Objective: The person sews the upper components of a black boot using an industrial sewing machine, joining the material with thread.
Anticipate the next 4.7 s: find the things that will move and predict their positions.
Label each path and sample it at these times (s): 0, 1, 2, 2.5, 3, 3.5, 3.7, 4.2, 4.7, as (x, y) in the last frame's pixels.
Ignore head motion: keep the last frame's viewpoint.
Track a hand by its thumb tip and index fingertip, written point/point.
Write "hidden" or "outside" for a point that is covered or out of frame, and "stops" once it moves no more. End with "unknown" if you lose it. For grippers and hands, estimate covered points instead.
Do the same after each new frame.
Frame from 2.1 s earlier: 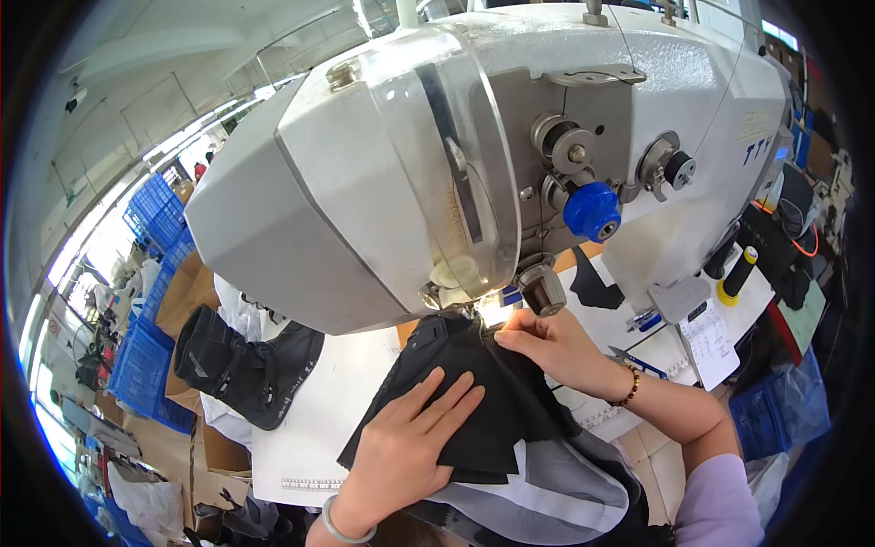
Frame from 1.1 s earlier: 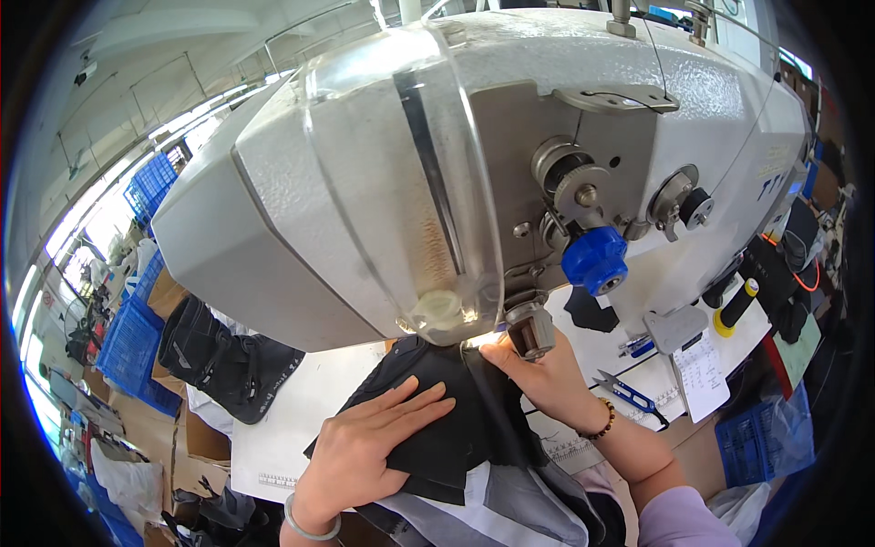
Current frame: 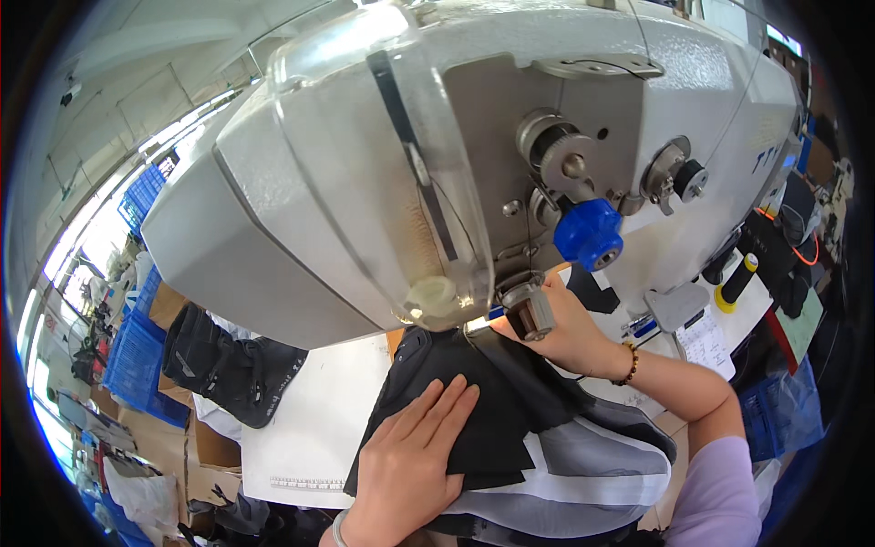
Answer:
black boot upper with grey lining: (513, 431) (503, 388) (538, 423) (543, 425) (530, 434) stops
left hand: (437, 463)/(475, 394) (477, 434)/(472, 376) (468, 452)/(489, 382) (465, 451)/(482, 377) (395, 375)/(381, 344) (399, 347)/(400, 326) (403, 335)/(409, 323) (428, 348)/(417, 324) (433, 350)/(420, 325)
right hand: (499, 328)/(521, 332) (518, 317)/(528, 327) (508, 324)/(537, 326) (501, 327)/(527, 330) (797, 274)/(798, 255) (796, 147)/(782, 138) (811, 111)/(801, 104) (799, 101)/(790, 91) (803, 111)/(796, 99)

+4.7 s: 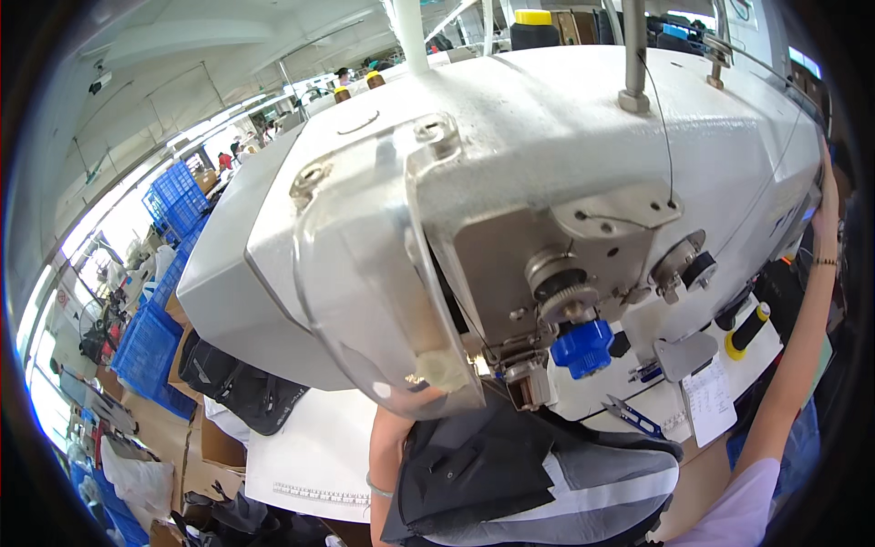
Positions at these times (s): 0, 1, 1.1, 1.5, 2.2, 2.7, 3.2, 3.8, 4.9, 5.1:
black boot upper with grey lining: (526, 472) (526, 472) (526, 472) (526, 472) (533, 470) (539, 454) (543, 458) (563, 442) (518, 470) (507, 472)
left hand: (443, 384)/(432, 358) (445, 361)/(430, 341) (429, 372)/(415, 349) (422, 374)/(413, 352) (452, 512)/(488, 445) (439, 510)/(494, 448) (448, 513)/(504, 448) (468, 502)/(519, 440) (391, 483)/(461, 442) (386, 467)/(458, 433)
right hand: (824, 152)/(818, 138) (832, 173)/(826, 161) (815, 159)/(804, 149) (739, 315)/(735, 299) (513, 391)/(520, 394) (503, 362)/(508, 363) (512, 358)/(521, 366) (510, 349)/(511, 355) (517, 358)/(526, 374) (517, 359)/(525, 374)

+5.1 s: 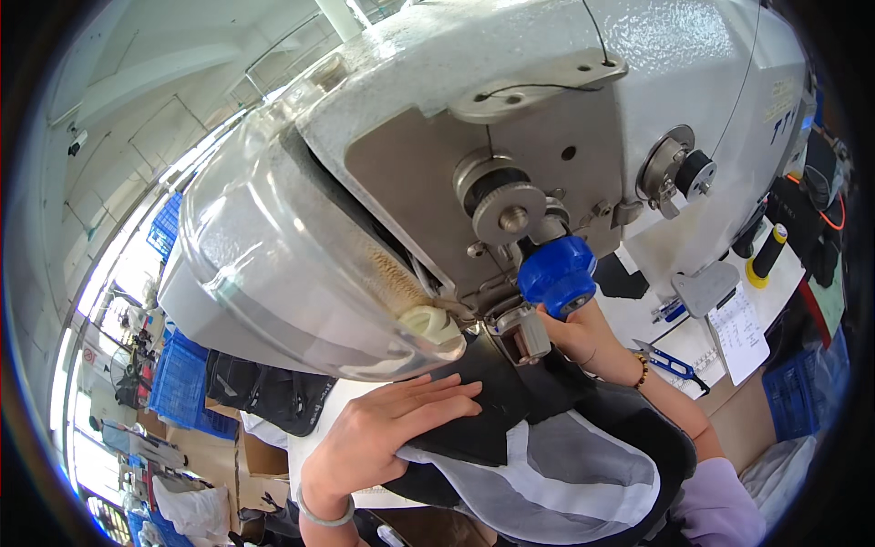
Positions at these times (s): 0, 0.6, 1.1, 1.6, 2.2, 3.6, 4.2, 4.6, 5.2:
black boot upper with grey lining: (533, 438) (525, 436) (526, 436) (524, 434) (519, 436) (500, 448) (454, 492) (374, 468) (307, 448)
left hand: (407, 448)/(473, 402) (406, 450)/(464, 402) (411, 455)/(457, 411) (409, 442)/(463, 400) (404, 447)/(446, 401) (397, 473)/(441, 434) (400, 459)/(434, 428) (325, 487)/(318, 473) (288, 500)/(291, 498)
right hand: (528, 317)/(540, 331) (524, 326)/(543, 344) (522, 324)/(538, 337) (523, 322)/(539, 335) (524, 323)/(540, 337) (503, 356)/(525, 365) (433, 464)/(453, 455) (395, 487)/(395, 481) (380, 494)/(337, 489)

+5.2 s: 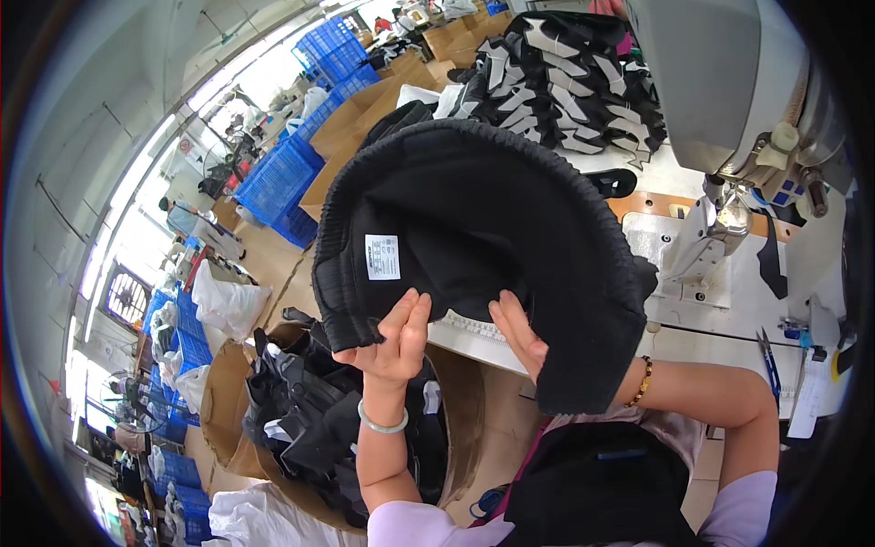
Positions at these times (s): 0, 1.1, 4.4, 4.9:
black boot upper with grey lining: (479, 246) (573, 304) hidden hidden
blue thread snips: (770, 362) (770, 362) (637, 316) (632, 316)
left hand: (413, 298)/(422, 297) (616, 392)/(615, 369) unknown
right hand: (531, 333)/(498, 304) (624, 314)/(610, 305) (624, 327)/(626, 314) (618, 331)/(623, 317)

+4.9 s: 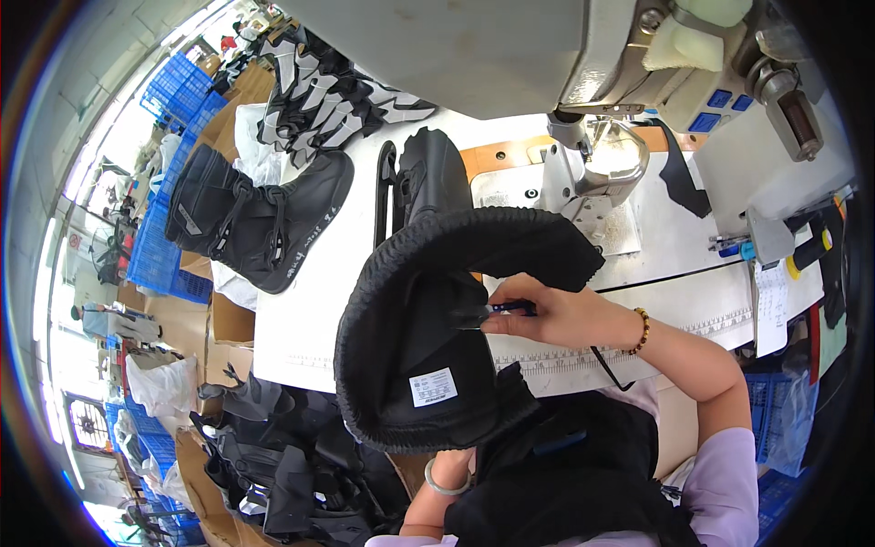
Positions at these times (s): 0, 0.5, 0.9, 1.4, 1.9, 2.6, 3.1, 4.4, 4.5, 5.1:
black boot upper with grey lining: hidden hidden (444, 313) (449, 316) (449, 319) (426, 293) (327, 272) (347, 351) (344, 345) (315, 260)
blue thread snips: (506, 309) (594, 288) (631, 288) stops
right hand: (493, 333)/(499, 308) (575, 307)/(581, 277) (522, 383)/(511, 392) (534, 377)/(515, 386) (522, 395)/(522, 404) (476, 379)/(507, 388) (402, 317)/(427, 352) (372, 420)/(319, 408) (372, 416)/(314, 404) (332, 283)/(341, 261)

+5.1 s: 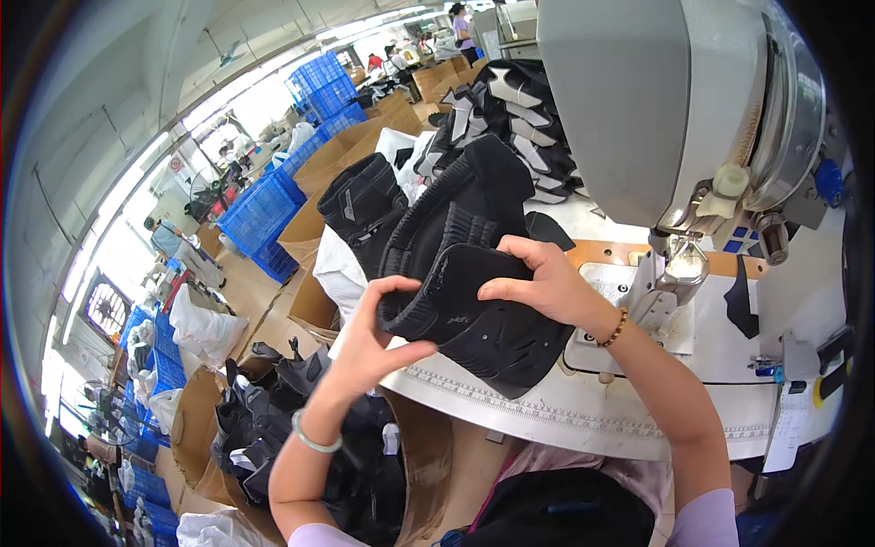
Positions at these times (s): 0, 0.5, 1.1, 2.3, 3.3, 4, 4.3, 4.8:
black boot upper with grey lining: (472, 273) (519, 251) (487, 262) (463, 262) (357, 330) (274, 444) stops
left hand: (430, 342)/(409, 277) (539, 300)/(471, 255) (488, 318)/(400, 290) (428, 303)/(416, 284) (331, 377)/(315, 371) (242, 445)/(240, 440) (297, 492)/(297, 492) (255, 478)/(252, 497)
right hand: (480, 293)/(486, 283) (548, 216)/(535, 258) (515, 229)/(514, 266) (486, 243)/(489, 273) (463, 313)/(454, 300) (453, 396)/(430, 389) (456, 382)/(441, 373) (451, 388)/(440, 379)

